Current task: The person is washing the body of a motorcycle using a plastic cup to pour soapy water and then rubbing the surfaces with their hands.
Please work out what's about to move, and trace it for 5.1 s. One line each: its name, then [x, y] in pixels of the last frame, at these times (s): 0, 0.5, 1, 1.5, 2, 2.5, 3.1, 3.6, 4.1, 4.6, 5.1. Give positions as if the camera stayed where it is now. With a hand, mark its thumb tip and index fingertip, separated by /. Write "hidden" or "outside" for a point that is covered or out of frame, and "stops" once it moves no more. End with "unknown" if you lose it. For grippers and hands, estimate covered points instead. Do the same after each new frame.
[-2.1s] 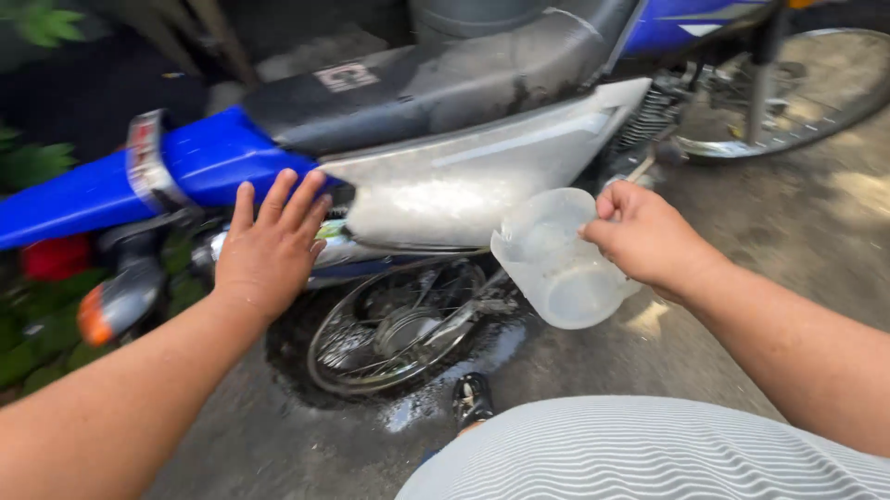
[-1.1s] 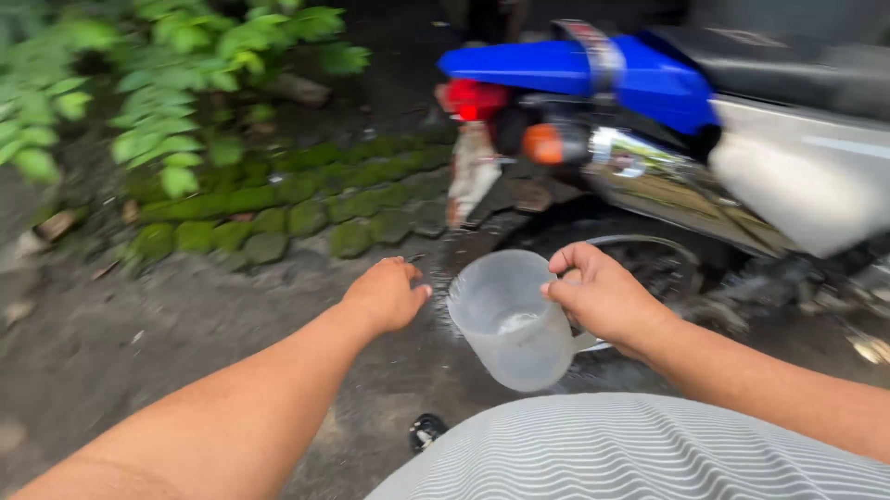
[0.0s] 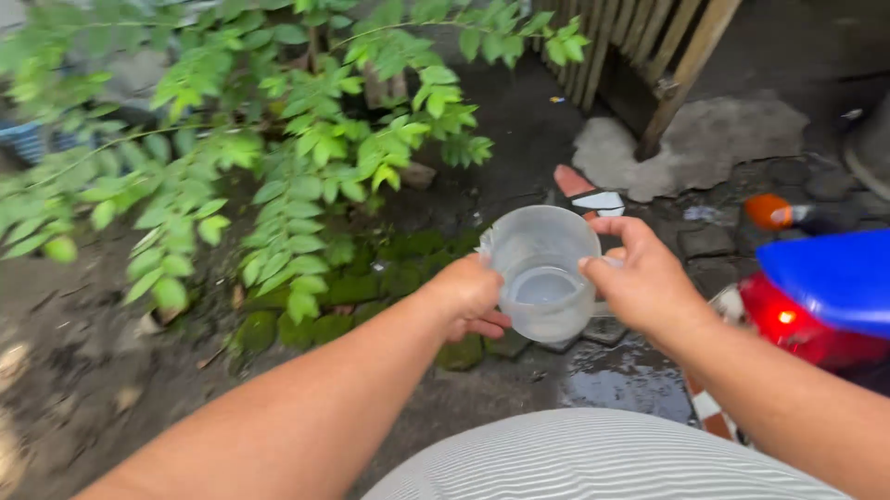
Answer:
translucent plastic measuring jug: [544, 274] [625, 255] [727, 168] [857, 118] outside outside outside outside outside outside outside
left hand: [505, 275]/[509, 259] [588, 254]/[597, 242] [709, 151]/[719, 162] [841, 103]/[845, 115] outside outside outside outside outside outside outside
right hand: [583, 266]/[592, 228] [651, 266]/[681, 255] [737, 174]/[769, 183] [874, 120]/outside outside outside outside outside outside outside outside

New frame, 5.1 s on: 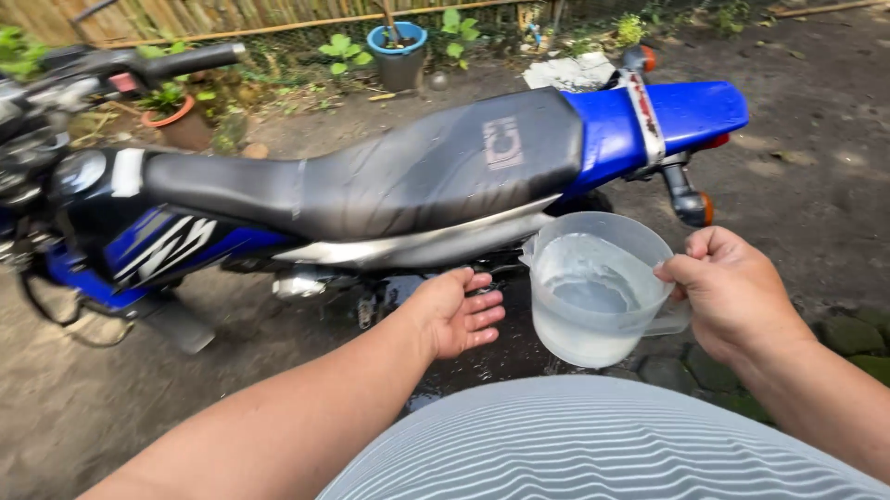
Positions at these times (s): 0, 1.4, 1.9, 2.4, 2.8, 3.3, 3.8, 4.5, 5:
translucent plastic measuring jug: [595, 289] [512, 215] [431, 216] [454, 216] [572, 210] [648, 221] [736, 201] [733, 236] [672, 138]
left hand: [469, 271]/[493, 279] [384, 230]/[419, 218] [289, 230]/[317, 226] [338, 236]/[374, 233] [478, 230]/[517, 220] [526, 183]/[539, 190] [623, 165]/[609, 163] [649, 164]/[668, 111] [607, 148]/[618, 115]
right hand: [658, 263]/[687, 255] [550, 203]/[568, 193] [474, 203]/[490, 193] [493, 202]/[507, 194] [620, 190]/[638, 186] [706, 220]/[731, 223] [770, 185]/[801, 189] [792, 243]/[824, 254] [702, 123]/[730, 129]

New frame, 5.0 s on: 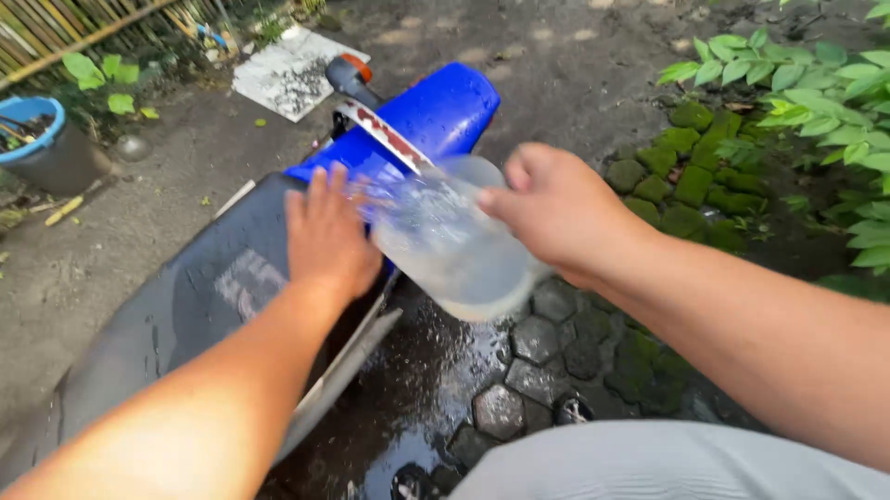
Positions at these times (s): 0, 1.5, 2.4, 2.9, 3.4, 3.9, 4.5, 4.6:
translucent plastic measuring jug: [459, 239] [509, 179] [639, 203] [668, 234] [573, 200] [569, 243] [447, 324] [420, 340]
left hand: [384, 234]/[365, 183] [440, 179]/[432, 124] [491, 238]/[454, 205] [453, 172]/[476, 186] [452, 196]/[451, 220] [402, 221]/[418, 238] [306, 374]/[236, 351] [337, 388]/[287, 348]
right hand: [478, 197]/[516, 198] [555, 131]/[596, 131] [696, 178]/[741, 178] [733, 207]/[777, 206] [595, 165]/[633, 159] [624, 197]/[669, 194] [500, 260]/[542, 258] [466, 272]/[511, 267]

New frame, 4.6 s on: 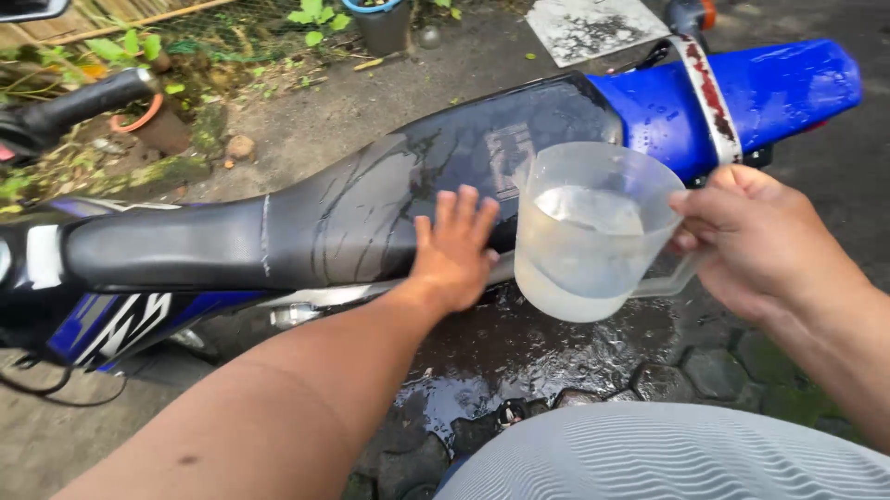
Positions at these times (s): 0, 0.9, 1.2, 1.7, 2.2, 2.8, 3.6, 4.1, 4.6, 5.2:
translucent plastic measuring jug: [591, 231] [189, 246] [110, 243] [142, 239] [16, 227] [144, 262] outside [116, 250] [155, 281] [217, 285]
left hand: [485, 247]/[470, 195] [178, 212]/[154, 195] [121, 231]/[88, 202] [97, 226]/[77, 209] [115, 237]/[103, 204] outside outside [17, 288]/[60, 295] [42, 324]/[118, 324] [181, 303]/[234, 296]
right hand: [674, 195]/[729, 209] [208, 197]/[227, 197] [135, 186]/[153, 184] [173, 184]/[190, 180] [25, 176]/[37, 165] [177, 209]/[198, 202] outside [140, 195]/[160, 181] [180, 222]/[198, 209] [228, 217]/[242, 209]

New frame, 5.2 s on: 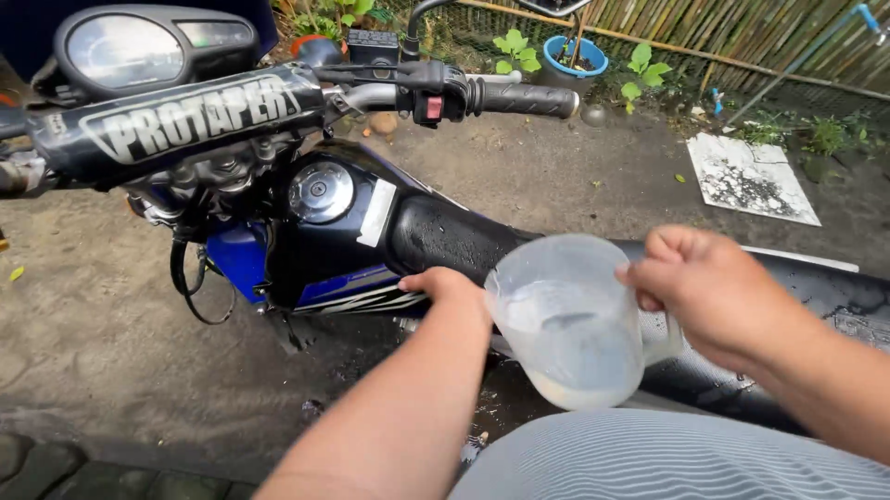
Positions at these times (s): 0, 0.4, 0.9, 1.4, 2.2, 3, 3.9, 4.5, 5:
translucent plastic measuring jug: [567, 321] [419, 243] [330, 275] [310, 280] [263, 256] [463, 260] [481, 268] [289, 131] [247, 15]
left hand: [389, 283]/[418, 291] [278, 211]/[263, 223] [232, 203]/[232, 208] [275, 241]/[297, 251] [253, 205]/[275, 218] [364, 224]/[328, 172] [367, 211]/[368, 192] [219, 128]/[214, 126] [173, 110]/[190, 92]
right hand: [624, 262]/[674, 269] [417, 191]/[446, 192] [386, 237]/[424, 238] [383, 246]/[416, 252] [316, 211]/[350, 215] [468, 203]/[511, 215] [542, 237]/[577, 253] [392, 76]/[435, 95] outside

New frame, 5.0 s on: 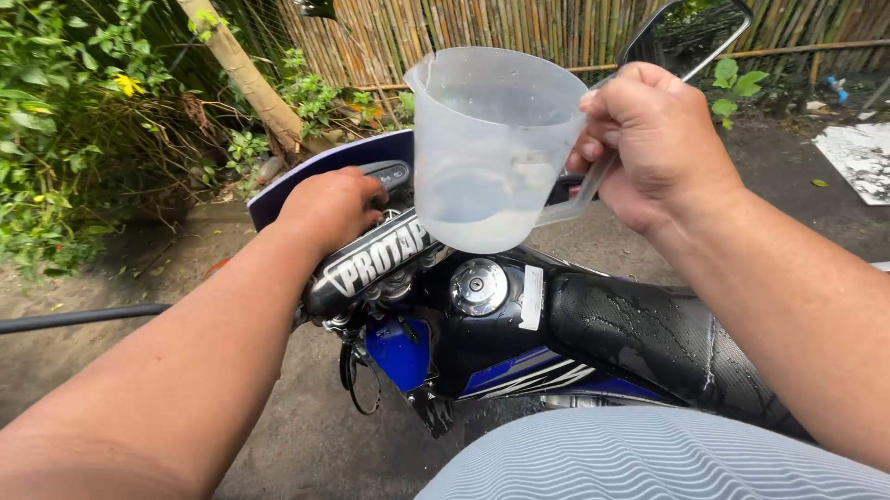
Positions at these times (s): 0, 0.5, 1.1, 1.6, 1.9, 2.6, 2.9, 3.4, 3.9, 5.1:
translucent plastic measuring jug: [491, 149] [551, 156] [612, 211] [735, 258] [627, 219] outside [767, 269] [847, 371] [713, 353] outside
left hand: [375, 224]/[383, 206] [394, 194]/[393, 189] [387, 184]/[386, 177] [583, 256]/[570, 212] [554, 222]/[534, 226] [670, 290]/[671, 250] [644, 267]/[654, 241] [595, 359]/[614, 299] [542, 297]/[546, 315] outside
right hand: [585, 99]/[629, 112] [658, 108]/[702, 127] [719, 171]/[772, 189] [723, 209]/[787, 212] [679, 195]/[722, 202] outside [783, 250]/[837, 260] outside [750, 346]/[754, 308] outside

